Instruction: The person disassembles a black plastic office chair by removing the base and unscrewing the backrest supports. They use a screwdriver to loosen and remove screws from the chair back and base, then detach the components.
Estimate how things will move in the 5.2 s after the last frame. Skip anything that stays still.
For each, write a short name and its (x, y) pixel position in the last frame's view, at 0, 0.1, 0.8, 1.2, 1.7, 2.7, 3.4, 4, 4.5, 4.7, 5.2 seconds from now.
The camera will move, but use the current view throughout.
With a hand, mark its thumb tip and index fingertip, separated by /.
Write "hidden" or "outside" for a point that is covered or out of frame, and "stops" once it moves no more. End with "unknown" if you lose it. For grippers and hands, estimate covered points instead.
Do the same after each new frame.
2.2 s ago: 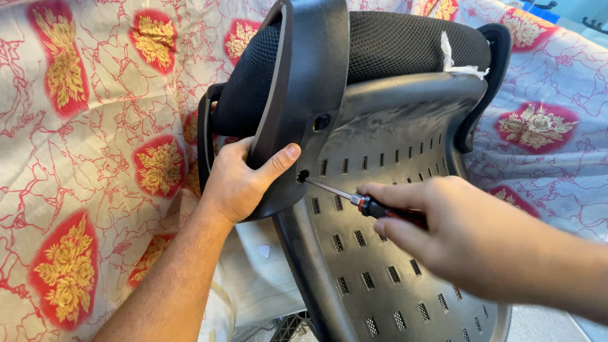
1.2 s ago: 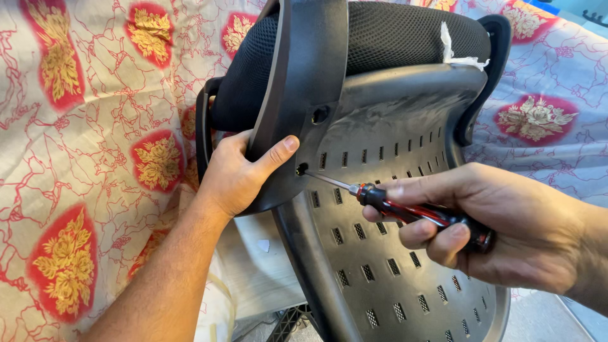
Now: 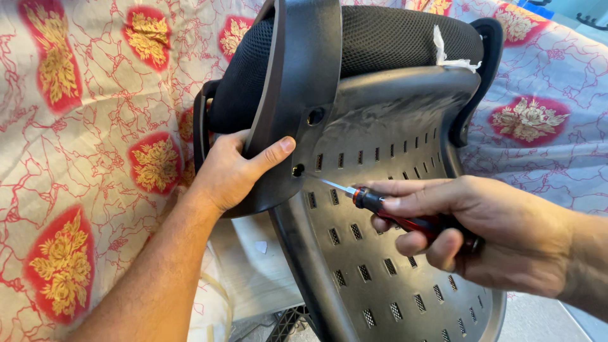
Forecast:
red and black screwdriver: (382, 204) (382, 204) (381, 198) (382, 202) (380, 201) (379, 190) (370, 180) (374, 189) (377, 196) (383, 196) (386, 200)
left hand: (289, 144)/(285, 145) (289, 144)/(287, 147) (291, 147)/(287, 149) (286, 143)/(285, 143) (289, 147)/(286, 148) (298, 145)/(292, 147) (296, 146)/(287, 144) (330, 169)/(350, 186) (319, 172)/(344, 182) (316, 170)/(343, 178) (318, 175)/(340, 180)
right hand: (391, 210)/(370, 201) (386, 218)/(369, 201) (390, 211)/(383, 207) (398, 193)/(380, 199) (398, 216)/(374, 190) (401, 217)/(375, 188) (400, 203)/(369, 169) (385, 183)/(374, 163) (398, 208)/(406, 221) (412, 174)/(413, 226) (408, 185)/(395, 212)

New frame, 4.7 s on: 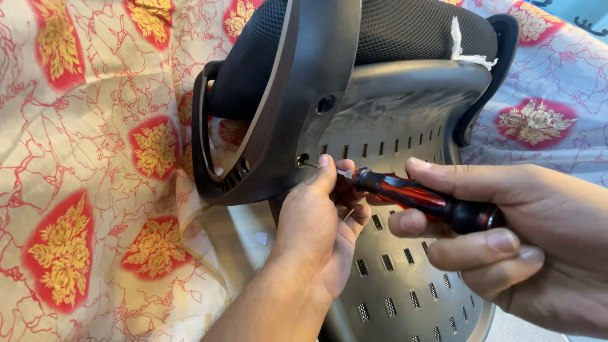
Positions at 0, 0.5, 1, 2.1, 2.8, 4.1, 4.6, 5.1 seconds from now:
red and black screwdriver: (391, 189) (392, 194) (383, 191) (402, 193) (394, 186) (391, 190) (381, 174) (394, 186)
left hand: (321, 157)/(348, 167) (322, 163)/(345, 170) (317, 162)/(340, 168) (322, 160)/(341, 162) stops
right hand: (425, 168)/(422, 222) (418, 179)/(399, 207) (408, 214)/(383, 185) (414, 207)/(382, 192) (419, 190)/(399, 200) (413, 228)/(393, 178) (409, 198)/(378, 162) (415, 193)/(397, 179)

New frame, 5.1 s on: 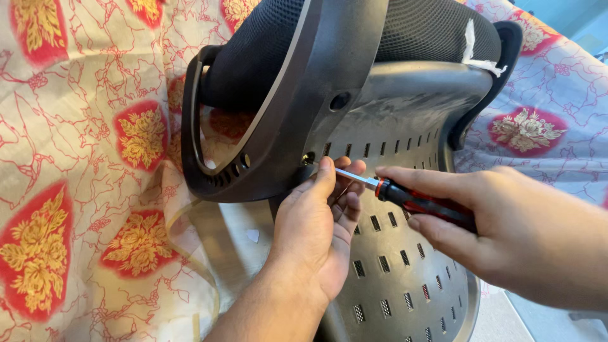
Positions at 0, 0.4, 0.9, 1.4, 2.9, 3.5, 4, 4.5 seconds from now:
red and black screwdriver: (399, 195) (400, 201) (406, 200) (411, 197) (411, 193) (419, 180) (415, 184) (408, 172)
left hand: (322, 162)/(340, 165) (322, 159)/(339, 163) (319, 157)/(334, 159) (326, 155)/(342, 156) (330, 153)/(344, 160) (327, 152)/(343, 155) (320, 150)/(339, 152) (318, 145)/(334, 147)
right hand: (421, 205)/(401, 187) (422, 234)/(393, 204) (426, 223)/(407, 187) (432, 206)/(393, 173) (437, 234)/(407, 182) (449, 214)/(435, 154) (463, 230)/(431, 162) (447, 215)/(418, 150)

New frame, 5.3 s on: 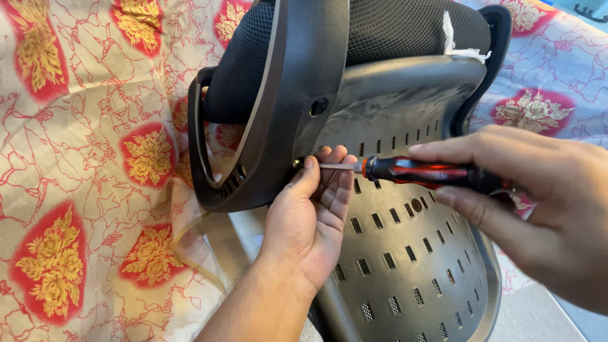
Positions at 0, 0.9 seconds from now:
red and black screwdriver: (395, 170) (390, 182)
right hand: (454, 188)/(429, 151) (418, 211)/(401, 164)

